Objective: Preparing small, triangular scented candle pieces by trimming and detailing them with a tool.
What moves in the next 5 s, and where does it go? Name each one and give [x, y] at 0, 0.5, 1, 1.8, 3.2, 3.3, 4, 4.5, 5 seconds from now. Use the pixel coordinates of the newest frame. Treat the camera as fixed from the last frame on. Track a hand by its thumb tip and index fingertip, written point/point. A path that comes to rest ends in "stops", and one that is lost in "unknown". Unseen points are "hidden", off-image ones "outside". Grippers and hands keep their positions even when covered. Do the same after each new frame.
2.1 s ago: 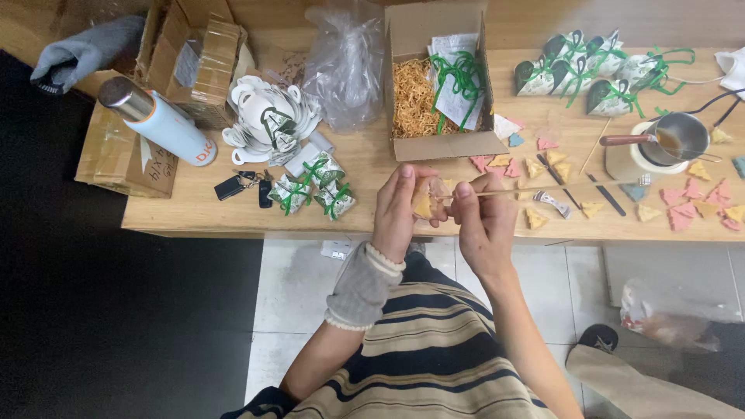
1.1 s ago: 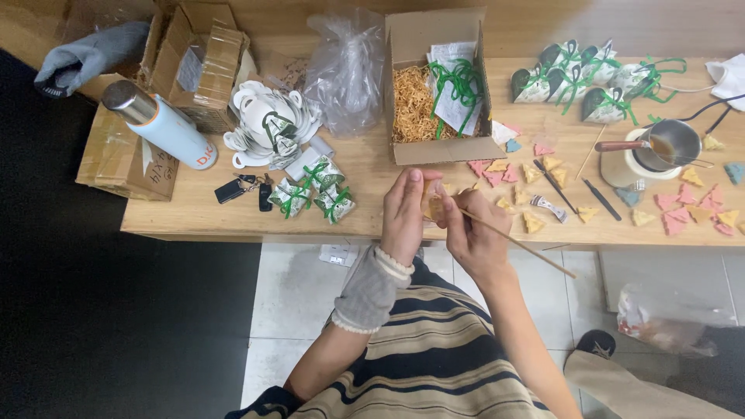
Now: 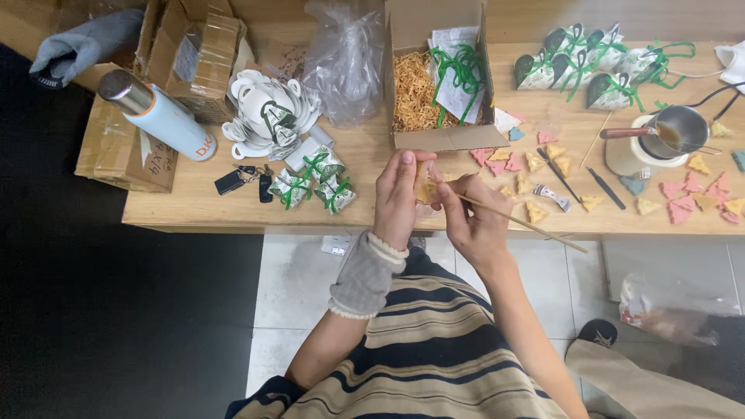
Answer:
yellow triangular candle piece: [424, 189] [426, 194] [426, 192] [430, 193] [433, 187] [435, 187] [441, 190] [427, 187] [429, 194]
long wooden skewer: [514, 220] [525, 208] [521, 211] [554, 187] [523, 236] [519, 243] [527, 224] [540, 174] [528, 207]
left hand: [404, 156]/[432, 160] [406, 158]/[434, 164] [405, 157]/[430, 159] [411, 160]/[433, 159] [413, 162]/[428, 157] [415, 164]/[430, 158] [426, 166]/[437, 161] [438, 193]/[432, 175] [447, 203]/[433, 163]
right hand: [442, 185]/[444, 193] [449, 182]/[453, 194] [444, 180]/[452, 196] [483, 171]/[480, 201] [449, 183]/[458, 202] [447, 183]/[460, 207] [455, 178]/[468, 208] [460, 171]/[458, 176] [450, 180]/[451, 176]

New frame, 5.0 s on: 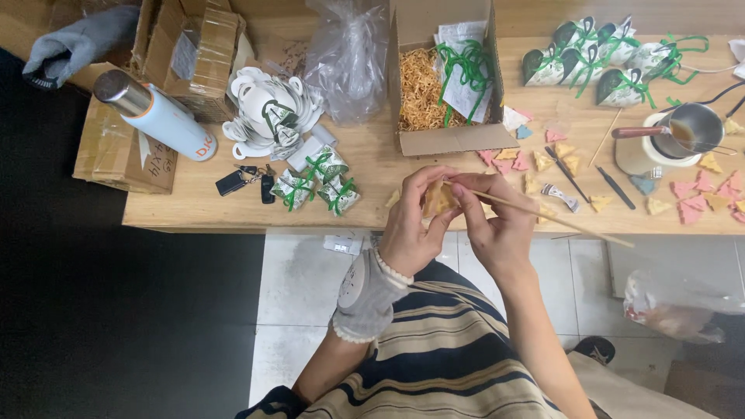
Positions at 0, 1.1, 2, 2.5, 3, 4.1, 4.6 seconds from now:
small clear silicone mold: [445, 193] [450, 194] [451, 196] [452, 197] [452, 199] [447, 215] [449, 209]
long wooden skewer: [541, 215] [549, 211] [549, 213] [549, 211] [559, 210] [542, 195] [546, 196]
right hand: [459, 185]/[460, 181] [462, 185]/[462, 183] [465, 184]/[468, 187] [463, 184]/[466, 187] [470, 187]/[473, 193] stops

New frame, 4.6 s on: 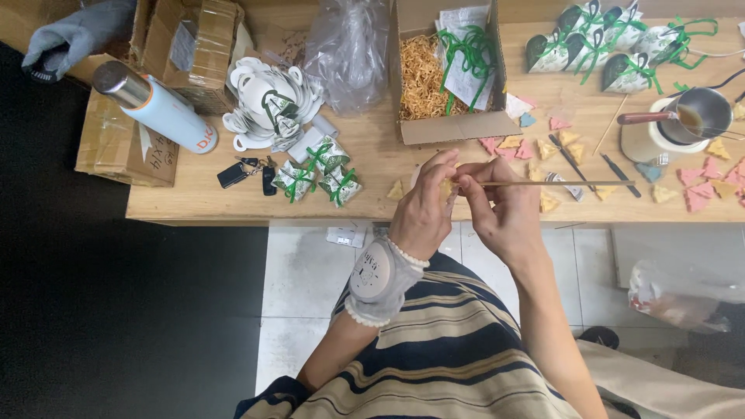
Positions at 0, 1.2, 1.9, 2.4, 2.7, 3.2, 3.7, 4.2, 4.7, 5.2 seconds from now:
small clear silicone mold: [449, 199] [448, 198] [444, 197] [446, 196] [446, 196] [445, 194] [447, 187] stops
long wooden skewer: [547, 184] [557, 172] [540, 171] [537, 175] [545, 176] [549, 176] [534, 186] [525, 195] [523, 191] [520, 188]
right hand: [462, 178]/[471, 185] [462, 183]/[462, 183] [451, 193]/[454, 191] [458, 187]/[461, 185] [459, 182]/[461, 181] [458, 189]/[456, 186] [449, 195]/[452, 191] [445, 198]/[450, 197] [444, 195]/[450, 193] [445, 191]/[452, 197]

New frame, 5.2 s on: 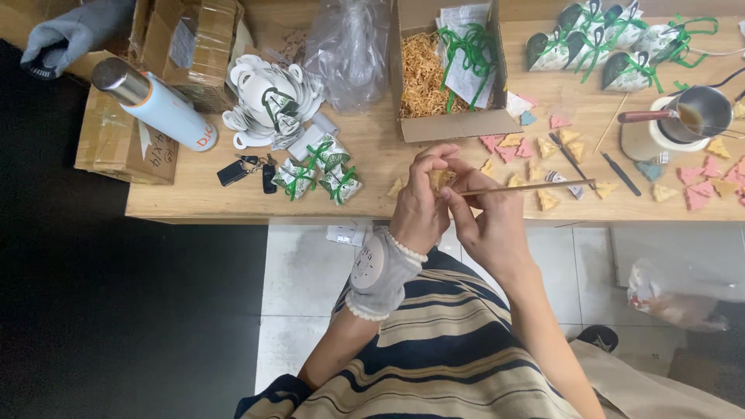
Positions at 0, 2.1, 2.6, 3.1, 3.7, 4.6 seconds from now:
yellow triangular candle piece: [439, 179] [429, 190] [427, 188] [419, 187] [426, 186] hidden
small clear silicone mold: [447, 180] [421, 195] [418, 194] [413, 192] [420, 192] hidden
small metal fork: [566, 184] [566, 184] [568, 188] [569, 193] [468, 178] [446, 180]
left hand: [454, 185]/[440, 162] [438, 203]/[429, 178] [432, 200]/[425, 176] [422, 198]/[417, 173] [430, 198]/[422, 172] [428, 200]/[422, 175]

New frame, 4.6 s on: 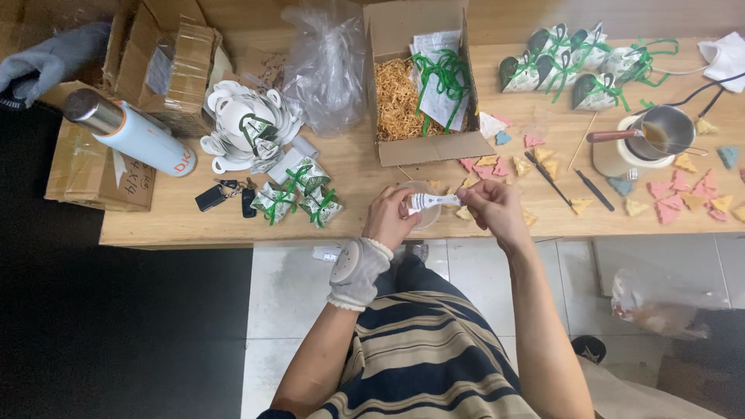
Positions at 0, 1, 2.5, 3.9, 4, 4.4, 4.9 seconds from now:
yellow triangular candle piece: hidden hidden [416, 203] [410, 188] [412, 188] [412, 193] [403, 199]
small clear silicone mold: hidden hidden [415, 213] [405, 199] [406, 200] [405, 204] [402, 205]
small metal fork: [435, 200] [436, 201] [544, 204] stops
left hand: [418, 219]/[412, 194] [424, 218]/[410, 199] [401, 200]/[418, 204] [401, 185]/[399, 183] [400, 183]/[400, 184] [397, 182]/[399, 187] [394, 178]/[407, 183]
right hand: [463, 191]/[466, 201] [463, 189]/[468, 202] [474, 198]/[470, 197] [417, 201]/[417, 194] [415, 199]/[415, 197] [421, 197]/[418, 198] [410, 202]/[408, 182]

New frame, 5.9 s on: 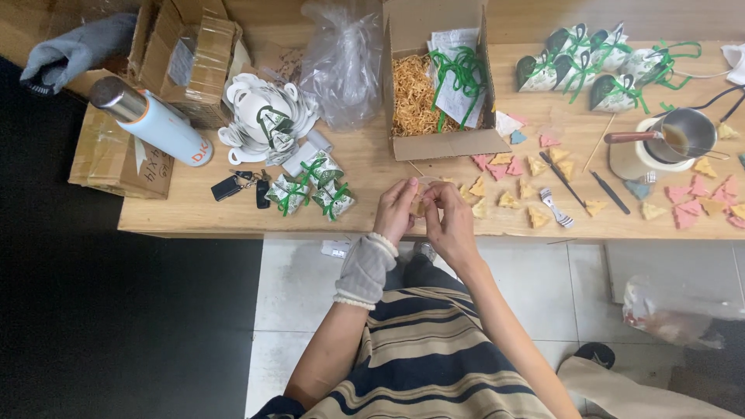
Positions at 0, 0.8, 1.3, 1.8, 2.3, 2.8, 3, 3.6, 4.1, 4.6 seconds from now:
yellow triangular candle piece: [418, 205] [432, 197] [433, 208] [432, 210] [428, 208] [427, 210] [428, 211] [427, 216] [424, 213] [417, 214]
small clear silicone mold: [416, 208] [404, 198] [384, 190] [380, 189] stops
small metal fork: [555, 207] [555, 207] [555, 207] [555, 207] [555, 207] [553, 208] [557, 214] [550, 213] [479, 204] [445, 204]
left hand: [412, 180]/[422, 190] [390, 179]/[403, 183] [382, 176]/[380, 175] [389, 180]/[380, 178] [408, 204]/[421, 203] [412, 206]/[423, 201] [414, 206]/[425, 202] [413, 208]/[423, 205] [413, 204]/[428, 202] [426, 217]/[426, 206]
right hand: [427, 199]/[429, 197] [444, 194]/[443, 193] [447, 204]/[444, 202] [445, 208]/[442, 206] [443, 205]/[442, 203] [539, 203]/[536, 218] [568, 224]/[572, 235] [563, 221]/[573, 231] [503, 194]/[502, 189] [462, 193]/[465, 189]

